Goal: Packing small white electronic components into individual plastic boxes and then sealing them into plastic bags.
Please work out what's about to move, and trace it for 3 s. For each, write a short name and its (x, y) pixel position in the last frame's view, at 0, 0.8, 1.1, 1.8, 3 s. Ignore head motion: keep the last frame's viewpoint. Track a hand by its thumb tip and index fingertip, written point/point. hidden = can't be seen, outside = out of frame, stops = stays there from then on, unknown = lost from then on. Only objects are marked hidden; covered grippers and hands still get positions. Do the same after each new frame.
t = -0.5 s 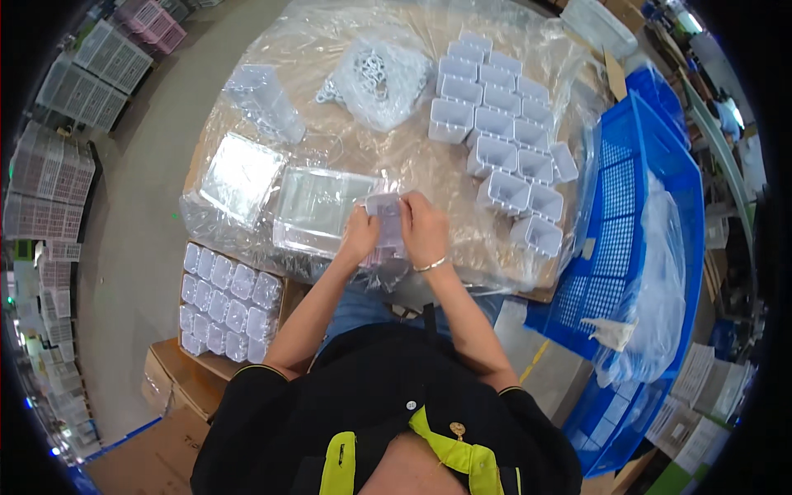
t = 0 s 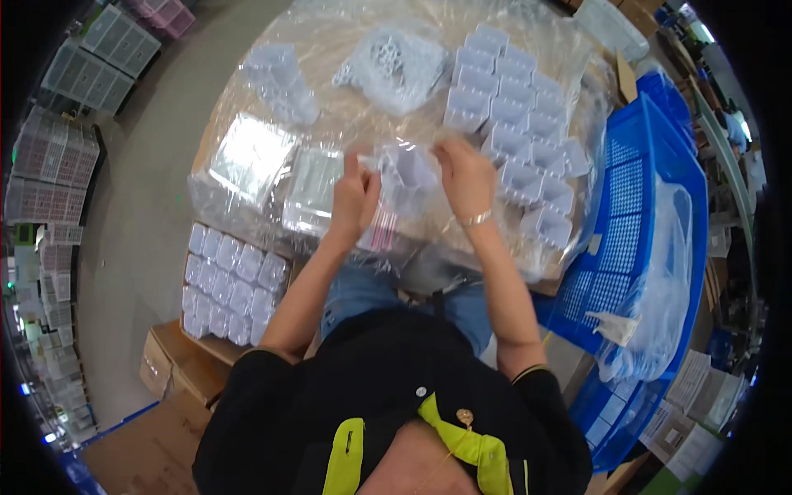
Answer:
white plastic box in clear bag: (405, 176) (394, 184) (400, 186) (380, 124) hidden
left hand: (378, 176)/(367, 152) (379, 189)/(377, 176) (399, 193)/(400, 182) (298, 86)/(238, 77) (318, 113)/(292, 106)
right hand: (446, 152)/(445, 149) (413, 195)/(413, 177) (412, 195)/(411, 177) (389, 131)/(395, 110) (383, 165)/(384, 149)

